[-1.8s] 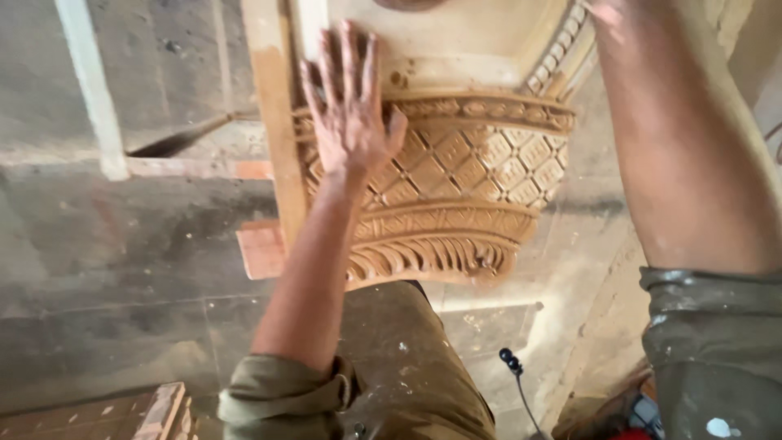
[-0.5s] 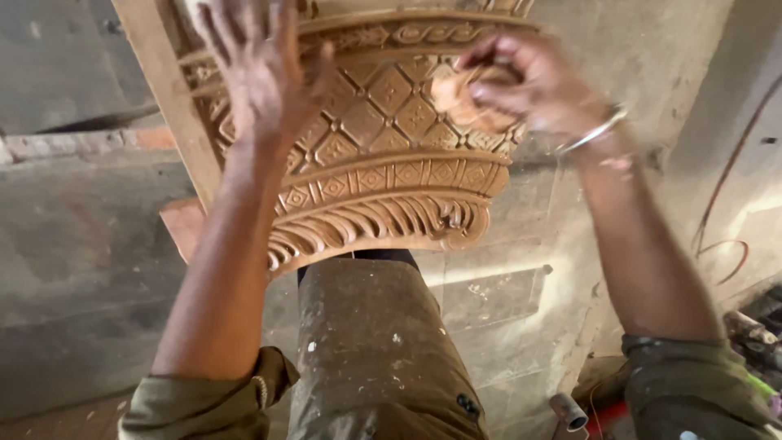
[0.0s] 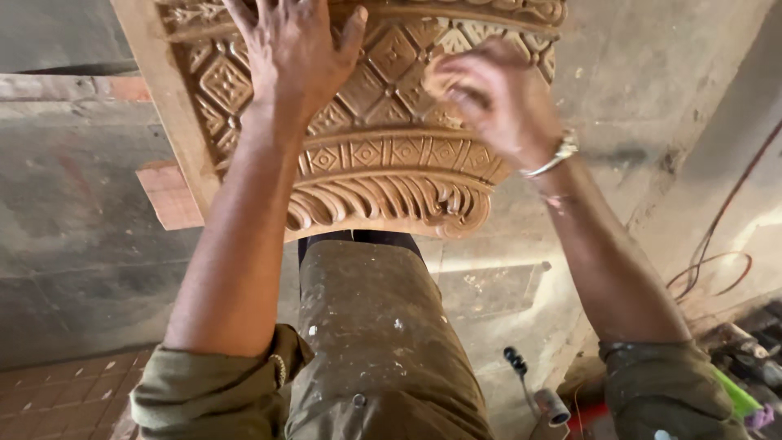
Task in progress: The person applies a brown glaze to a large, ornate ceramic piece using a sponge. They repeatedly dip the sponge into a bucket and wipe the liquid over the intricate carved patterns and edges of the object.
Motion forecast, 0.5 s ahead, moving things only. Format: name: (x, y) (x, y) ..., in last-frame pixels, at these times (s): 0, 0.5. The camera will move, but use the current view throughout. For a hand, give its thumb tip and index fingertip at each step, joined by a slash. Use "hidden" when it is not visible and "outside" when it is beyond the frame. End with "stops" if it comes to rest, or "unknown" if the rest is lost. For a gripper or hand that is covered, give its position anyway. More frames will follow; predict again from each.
orange glaze-soaked sponge: (447, 81) (454, 27)
right hand: (440, 88)/(440, 70) (446, 32)/(441, 15)

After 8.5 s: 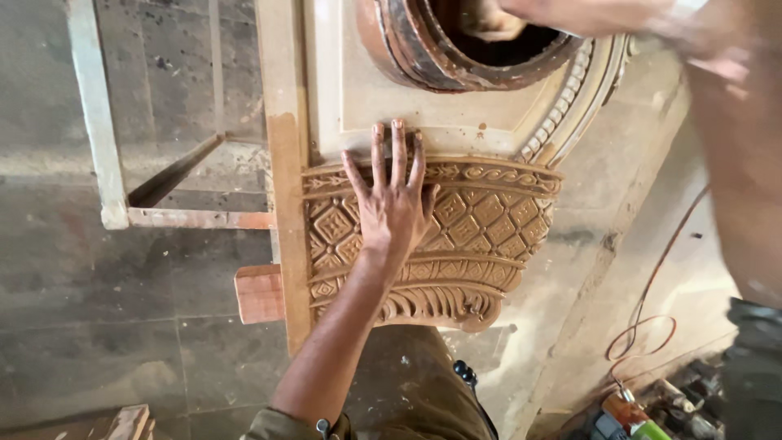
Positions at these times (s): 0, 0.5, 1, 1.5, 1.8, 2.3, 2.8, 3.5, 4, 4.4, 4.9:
orange glaze-soaked sponge: hidden hidden (571, 161) (543, 215) (543, 206) (556, 214) (547, 239) (542, 230) (592, 202) outside outside
left hand: (439, 187)/(418, 135) (438, 187)/(416, 134) (440, 184)/(425, 141) (467, 198)/(466, 164) (468, 200)/(468, 160) (466, 199)/(471, 157) (466, 198)/(473, 157) (465, 197)/(469, 158) (428, 198)/(432, 166) (380, 196)/(375, 166) (362, 211)/(357, 178)

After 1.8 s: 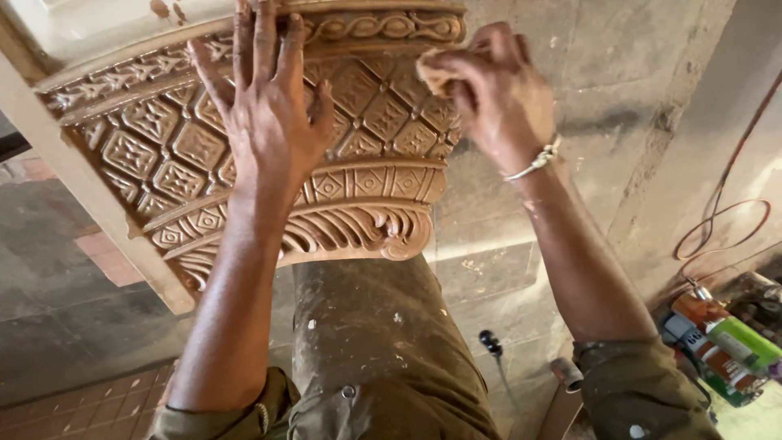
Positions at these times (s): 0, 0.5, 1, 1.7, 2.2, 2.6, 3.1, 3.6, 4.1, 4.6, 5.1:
orange glaze-soaked sponge: (440, 71) (466, 80) (472, 123) (450, 110) outside hidden outside outside hidden (195, 112) (160, 132)
left hand: (318, 86)/(291, 20) (318, 85)/(288, 12) (319, 84)/(292, 11) (317, 83)/(293, 15) (214, 90)/(200, 37) (101, 98)/(83, 51) (111, 129)/(84, 79) (96, 143)/(74, 94) (98, 198)/(58, 162) (132, 222)/(74, 198) (141, 216)/(90, 197)
right hand: (452, 70)/(440, 59) (481, 85)/(473, 67) (490, 121)/(469, 112) (463, 113)/(452, 95) outside unknown

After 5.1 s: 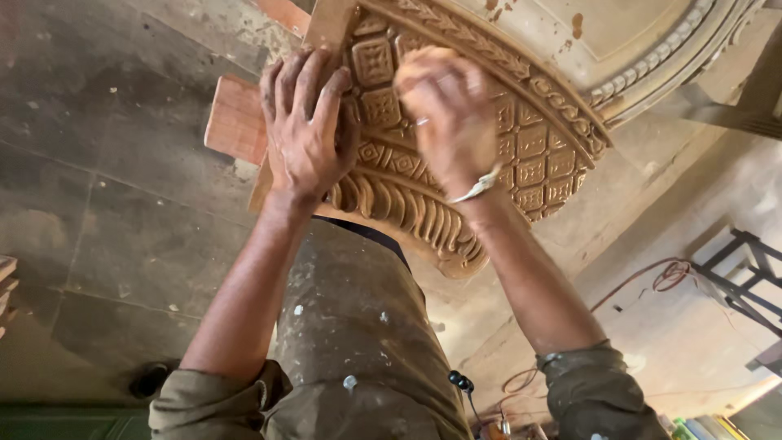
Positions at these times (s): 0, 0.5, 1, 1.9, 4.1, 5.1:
orange glaze-soaked sponge: (425, 71) (399, 93) (358, 99) (375, 55) (381, 4) (442, 95)
left hand: (346, 113)/(341, 71) (315, 122)/(296, 83) (316, 125)/(294, 80) (307, 133)/(293, 86) (306, 121)/(290, 78) (343, 146)/(348, 106)
right hand: (422, 96)/(411, 84) (425, 86)/(420, 59) (359, 107)/(352, 104) (384, 56)/(381, 16) (402, 7)/outside (446, 125)/(450, 96)

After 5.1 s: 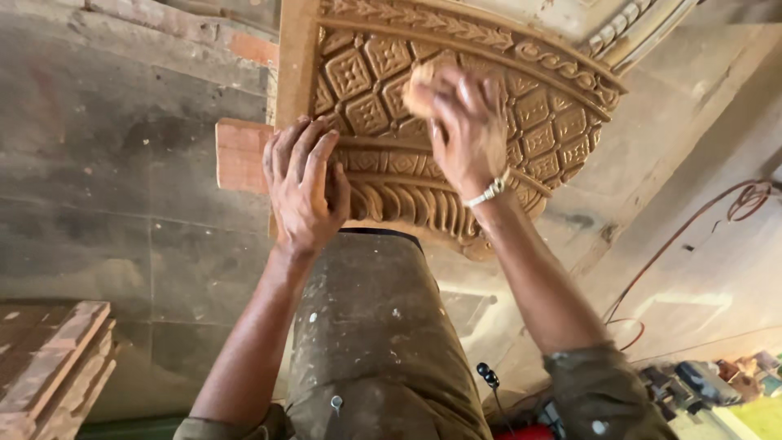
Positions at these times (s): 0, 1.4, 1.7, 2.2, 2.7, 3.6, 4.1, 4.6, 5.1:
orange glaze-soaked sponge: (423, 90) (417, 136) (413, 124) (428, 111) (453, 86) (464, 77) (412, 57) (445, 66) (405, 82)
left hand: (334, 167)/(329, 131) (330, 153)/(317, 109) (330, 152)/(318, 107) (327, 150)/(318, 109) (330, 149)/(319, 109) (335, 149)/(323, 107) (338, 146)/(327, 105) (337, 151)/(326, 107) (337, 146)/(320, 104)
right hand: (434, 119)/(430, 91) (442, 135)/(428, 114) (430, 122)/(412, 121) (426, 102)/(425, 103) (451, 97)/(451, 90) (483, 84)/(484, 61) (430, 69)/(420, 49) (437, 62)/(442, 44) (434, 55)/(430, 38)

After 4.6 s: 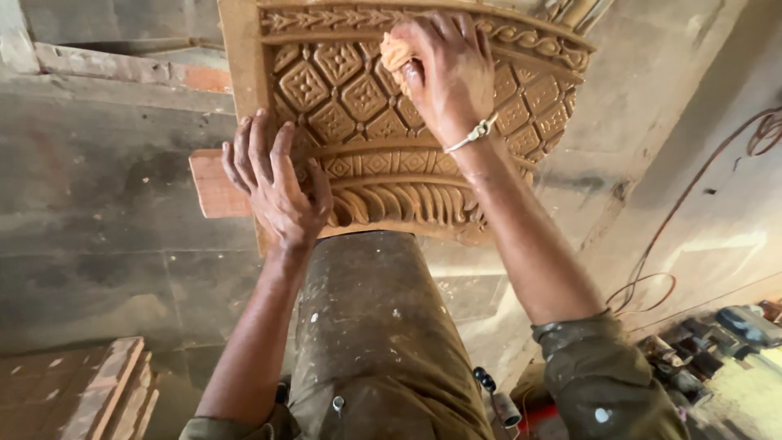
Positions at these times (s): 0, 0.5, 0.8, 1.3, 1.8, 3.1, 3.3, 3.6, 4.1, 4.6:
orange glaze-soaked sponge: (398, 56) (362, 80) (364, 75) (342, 83) (359, 40) (444, 68) (467, 63) (460, 121) (481, 86) (423, 114)
left hand: (307, 162)/(284, 122) (305, 157)/(278, 120) (306, 162)/(278, 124) (310, 163)/(276, 123) (310, 167)/(296, 137) (380, 130)/(354, 93) (380, 128)/(353, 91) (380, 130)/(354, 93) (383, 134)/(357, 96) (381, 140)/(356, 97)
right hand: (390, 54)/(390, 35) (386, 47)/(376, 32) (386, 46)/(375, 21) (359, 94)/(358, 55) (380, 64)/(364, 32) (445, 66)/(439, 50) (469, 62)/(467, 22) (462, 131)/(457, 101) (465, 107)/(473, 73) (437, 119)/(423, 118)

